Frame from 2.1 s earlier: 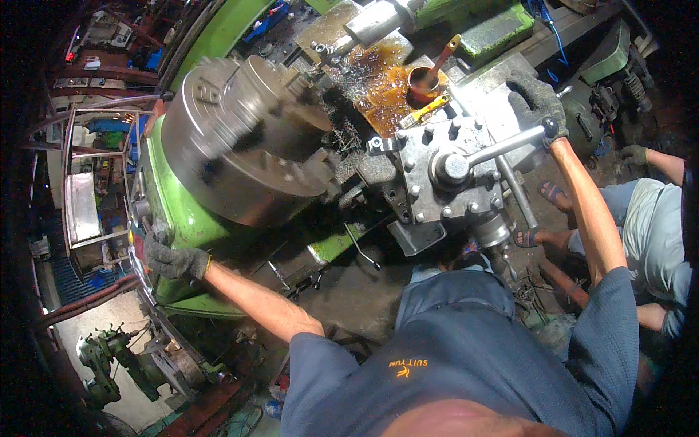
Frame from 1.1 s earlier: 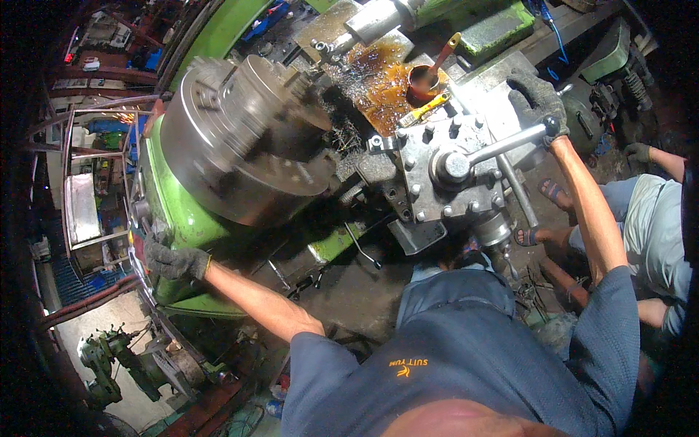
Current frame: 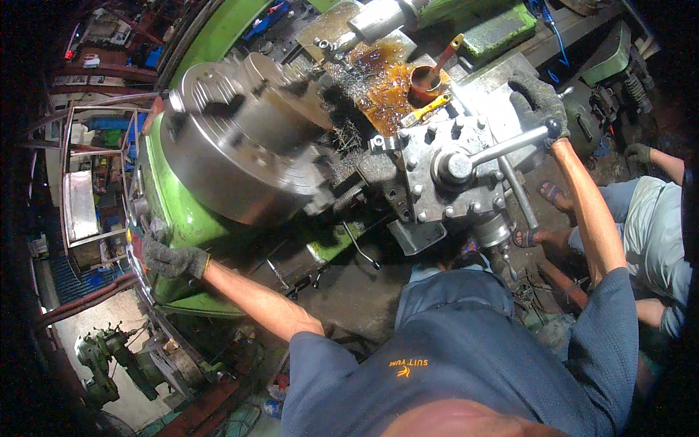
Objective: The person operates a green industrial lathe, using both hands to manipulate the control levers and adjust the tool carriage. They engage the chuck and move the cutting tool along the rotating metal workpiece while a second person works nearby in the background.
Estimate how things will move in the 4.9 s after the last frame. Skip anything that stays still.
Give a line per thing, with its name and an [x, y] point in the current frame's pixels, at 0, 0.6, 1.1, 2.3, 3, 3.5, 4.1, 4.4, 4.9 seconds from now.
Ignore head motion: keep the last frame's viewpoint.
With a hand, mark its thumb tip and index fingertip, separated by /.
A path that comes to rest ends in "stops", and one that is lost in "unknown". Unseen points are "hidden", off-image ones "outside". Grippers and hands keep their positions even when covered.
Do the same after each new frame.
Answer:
left hand: [150, 245]/[149, 232] [150, 246]/[148, 233] [149, 245]/[149, 232] [150, 246]/[148, 232] [151, 247]/[151, 234] [155, 235]/[150, 231] [167, 211]/[165, 215] [164, 208]/[162, 216] [173, 201]/[171, 206]
right hand: [518, 96]/[516, 80] [519, 96]/[516, 81] [519, 96]/[516, 81] [518, 96]/[517, 80] [518, 95]/[516, 80] [517, 95]/[514, 80] [515, 95]/[512, 80] [514, 96]/[512, 81] [528, 72]/[525, 60]

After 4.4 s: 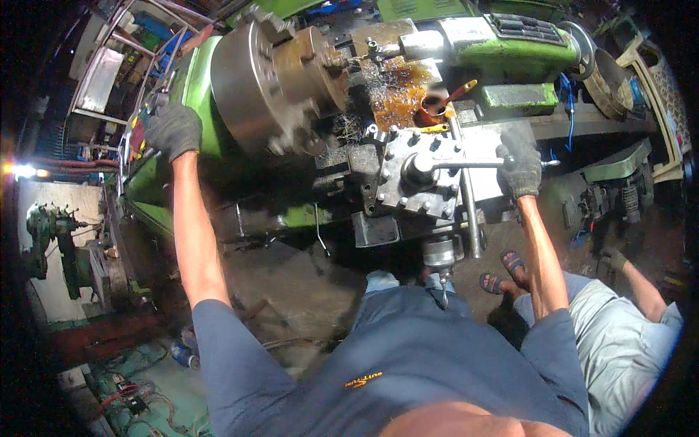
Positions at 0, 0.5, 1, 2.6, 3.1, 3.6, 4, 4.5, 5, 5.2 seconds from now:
blue air blow gun: [566, 90] [566, 90] [566, 90] [566, 90] [566, 90] [582, 107] [594, 123] [497, 69] [441, 75] [434, 73]
left hand: [181, 109]/[175, 115] [190, 109]/[186, 112] [185, 113]/[181, 109] [178, 121]/[175, 105] [176, 128]/[172, 117] [165, 129]/[162, 120] [179, 127]/[175, 119] [185, 118]/[177, 113] [188, 111]/[181, 108] [188, 112]/[181, 108]
right hand: [504, 149]/[508, 137] [525, 135]/[527, 126] [585, 56]/[593, 60] [593, 56]/[599, 56] [589, 75]/[587, 70] [565, 98]/[568, 102] [588, 129]/[587, 125] [507, 101]/[502, 74] [459, 101]/[459, 81] [451, 97]/[453, 78]

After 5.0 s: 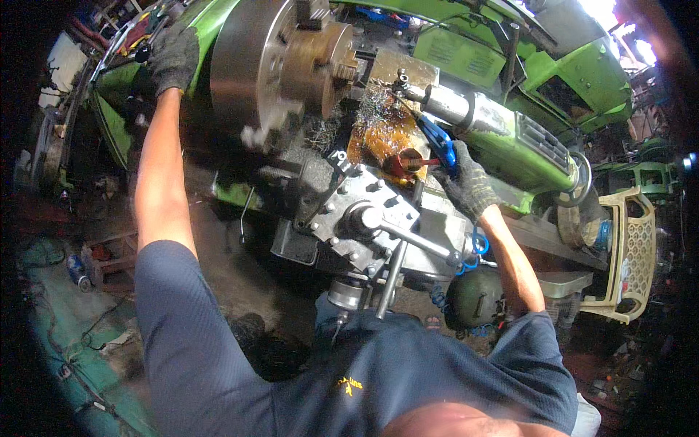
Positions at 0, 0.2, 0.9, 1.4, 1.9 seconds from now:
blue air blow gun: [437, 140] [432, 133] [431, 134] [412, 120] [415, 117]
right hand: [438, 170]/[449, 152] [433, 163]/[445, 147] [429, 164]/[445, 148] [406, 151]/[420, 126] [406, 148]/[415, 124]

